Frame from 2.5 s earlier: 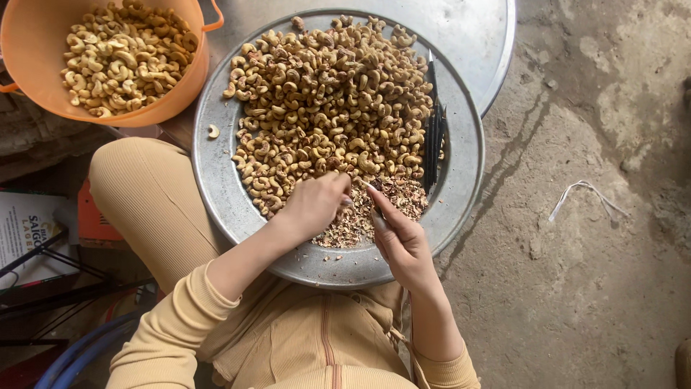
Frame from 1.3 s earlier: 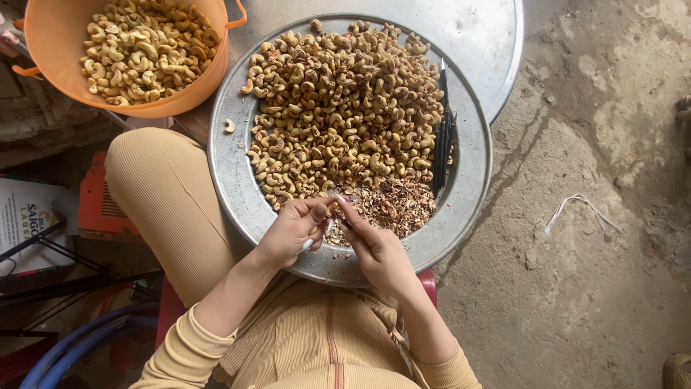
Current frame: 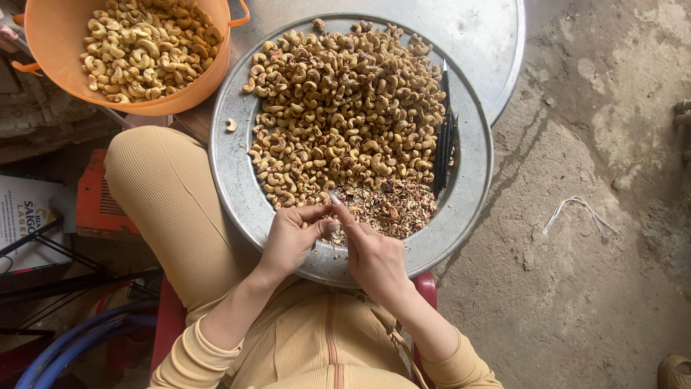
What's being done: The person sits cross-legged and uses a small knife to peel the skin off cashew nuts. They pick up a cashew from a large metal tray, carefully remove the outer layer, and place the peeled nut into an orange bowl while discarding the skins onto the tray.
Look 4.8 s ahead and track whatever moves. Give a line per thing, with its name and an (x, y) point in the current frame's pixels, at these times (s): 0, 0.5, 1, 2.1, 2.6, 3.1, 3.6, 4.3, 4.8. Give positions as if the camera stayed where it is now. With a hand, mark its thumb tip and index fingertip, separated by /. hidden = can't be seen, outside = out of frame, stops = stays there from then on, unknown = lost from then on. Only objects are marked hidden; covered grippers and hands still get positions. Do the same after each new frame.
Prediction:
left hand: (339, 219)/(341, 205) (336, 224)/(339, 208) (333, 223)/(336, 208) (326, 225)/(329, 208) (325, 223)/(329, 209) (318, 212)/(327, 206) (318, 221)/(320, 203) (320, 223)/(321, 207) (321, 223)/(326, 209)
right hand: (357, 232)/(336, 201) (352, 237)/(334, 208) (350, 235)/(330, 205) (340, 242)/(327, 204) (344, 229)/(321, 203) (339, 238)/(326, 202) (334, 241)/(322, 204) stops

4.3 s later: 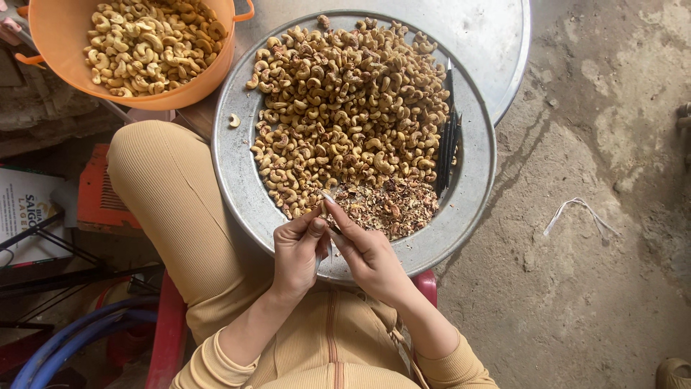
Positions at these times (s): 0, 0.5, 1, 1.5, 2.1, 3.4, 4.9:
small peeling knife: (335, 229) (333, 229) (333, 228) (333, 228) (348, 216) (352, 222) (332, 232)
left hand: (323, 220)/(324, 204) (324, 220)/(329, 206) (322, 219)/(330, 208) (321, 218)/(330, 210) (317, 211)/(326, 206) (316, 217)/(325, 209) (306, 216)/(321, 204)
right hand: (333, 236)/(323, 197) (338, 236)/(324, 202) (342, 239)/(329, 204) (340, 236)/(328, 204) (351, 230)/(340, 203) (356, 238)/(345, 211) (336, 247)/(327, 212)

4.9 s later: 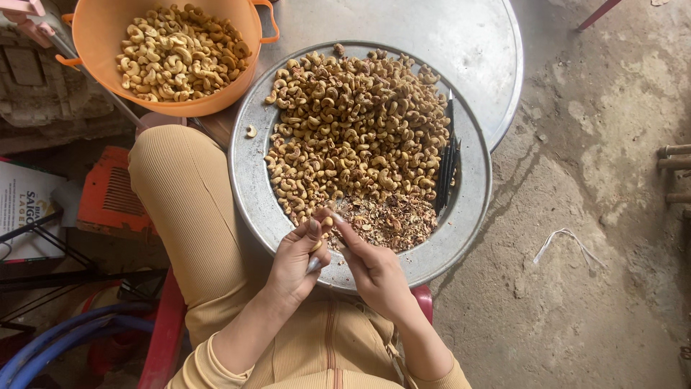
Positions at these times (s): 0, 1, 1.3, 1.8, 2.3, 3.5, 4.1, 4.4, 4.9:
small peeling knife: (341, 239) (341, 241) (340, 240) (354, 236) (401, 220) (417, 222) (402, 222) (380, 227) (373, 228)
cashew nut: (327, 221) (331, 231) (330, 232) (332, 228) (135, 44) hidden hidden hidden hidden
left hand: (315, 224)/(328, 214) (333, 234)/(338, 219) (337, 236)/(339, 225) (336, 236)/(337, 224) (116, 1)/(141, 14) (375, 219)/(373, 213) (371, 205)/(375, 197) (364, 220)/(370, 205) (366, 226)/(375, 215)
right hand: (345, 253)/(338, 219) (347, 257)/(339, 216) (349, 256)/(340, 220) (362, 249)/(347, 219) (398, 231)/(399, 199) (414, 233)/(410, 204) (404, 233)/(401, 206) (383, 240)/(380, 208) (379, 241)/(371, 210)

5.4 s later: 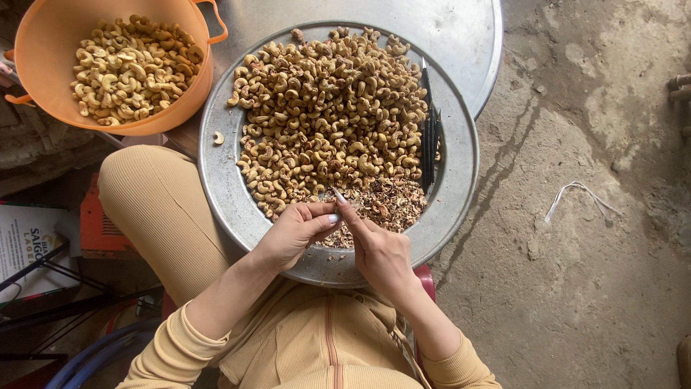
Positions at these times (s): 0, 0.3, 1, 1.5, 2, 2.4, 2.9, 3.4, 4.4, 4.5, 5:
small peeling knife: (345, 219) (346, 222) (408, 197) (411, 202) (362, 219) (354, 221) (348, 225) (338, 223) (325, 225) (325, 225) (321, 230)
cashew nut: hidden hidden hidden hidden (348, 203) (323, 212) (322, 210) (318, 203) (316, 215) stops
left hand: (342, 218)/(350, 204) (342, 224)/(349, 211) (301, 164)/(301, 160) (385, 208)/(385, 202) (350, 209)/(348, 197) (321, 209)/(336, 189) (322, 211)/(327, 203) (312, 200)/(318, 198) (324, 220)/(323, 221) (321, 217)/(323, 218) (316, 219)/(313, 224)
right hand: (358, 228)/(341, 199) (359, 230)/(343, 206) (405, 204)/(402, 177) (408, 211)/(404, 183) (366, 231)/(355, 203) (357, 232)/(346, 203) (357, 239)/(345, 210) (351, 240)/(335, 213) (341, 239)/(324, 207) (341, 238)/(323, 206) (334, 244)/(317, 211)

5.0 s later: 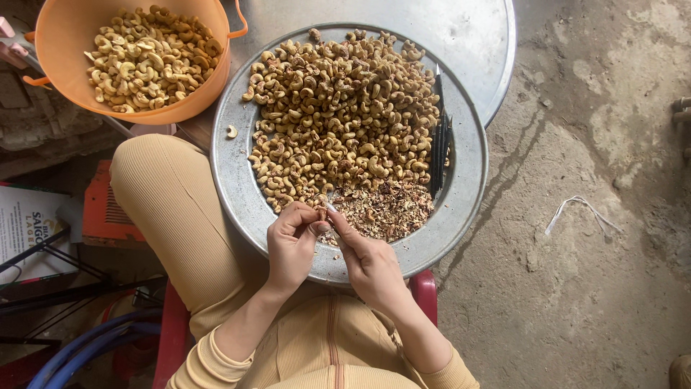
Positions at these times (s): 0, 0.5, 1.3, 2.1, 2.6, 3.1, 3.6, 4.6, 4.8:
left hand: (328, 218)/(325, 223) (326, 220)/(323, 227) (328, 222)/(320, 236) (325, 219)/(321, 232) (328, 225)/(318, 230) (331, 224)/(320, 230) (334, 222)/(327, 225) (332, 221)/(331, 224) (336, 223)/(334, 222)

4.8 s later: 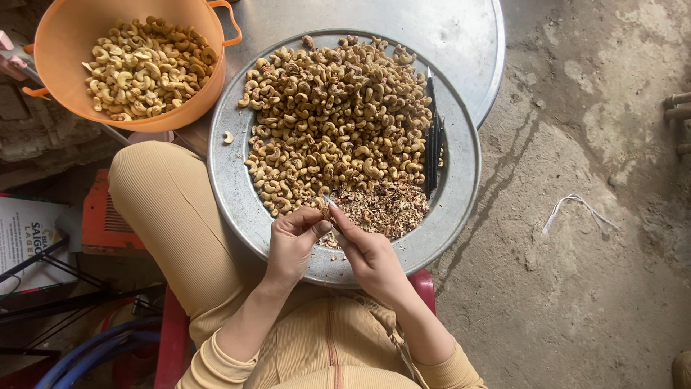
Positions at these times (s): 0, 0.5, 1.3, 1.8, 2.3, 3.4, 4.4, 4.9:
small peeling knife: (335, 225) (334, 221) (335, 225) (333, 225) (326, 226) (323, 235) (327, 238) (326, 233)
cashew nut: (327, 216) (322, 213) (326, 215) (323, 212) (316, 216) (313, 221) stops
left hand: (332, 223)/(329, 222) (325, 216)/(325, 220) (331, 219)/(330, 227) (327, 217)/(328, 226) (316, 217)/(320, 228) (306, 227)/(316, 242) (307, 231)/(316, 242) (313, 233)/(321, 244)
right hand: (343, 240)/(331, 207) (343, 238)/(333, 205) (340, 237)/(327, 202) (341, 233)/(330, 204) (330, 236)/(320, 206) (331, 247)/(312, 213) (331, 247)/(318, 210) (335, 238)/(319, 209)

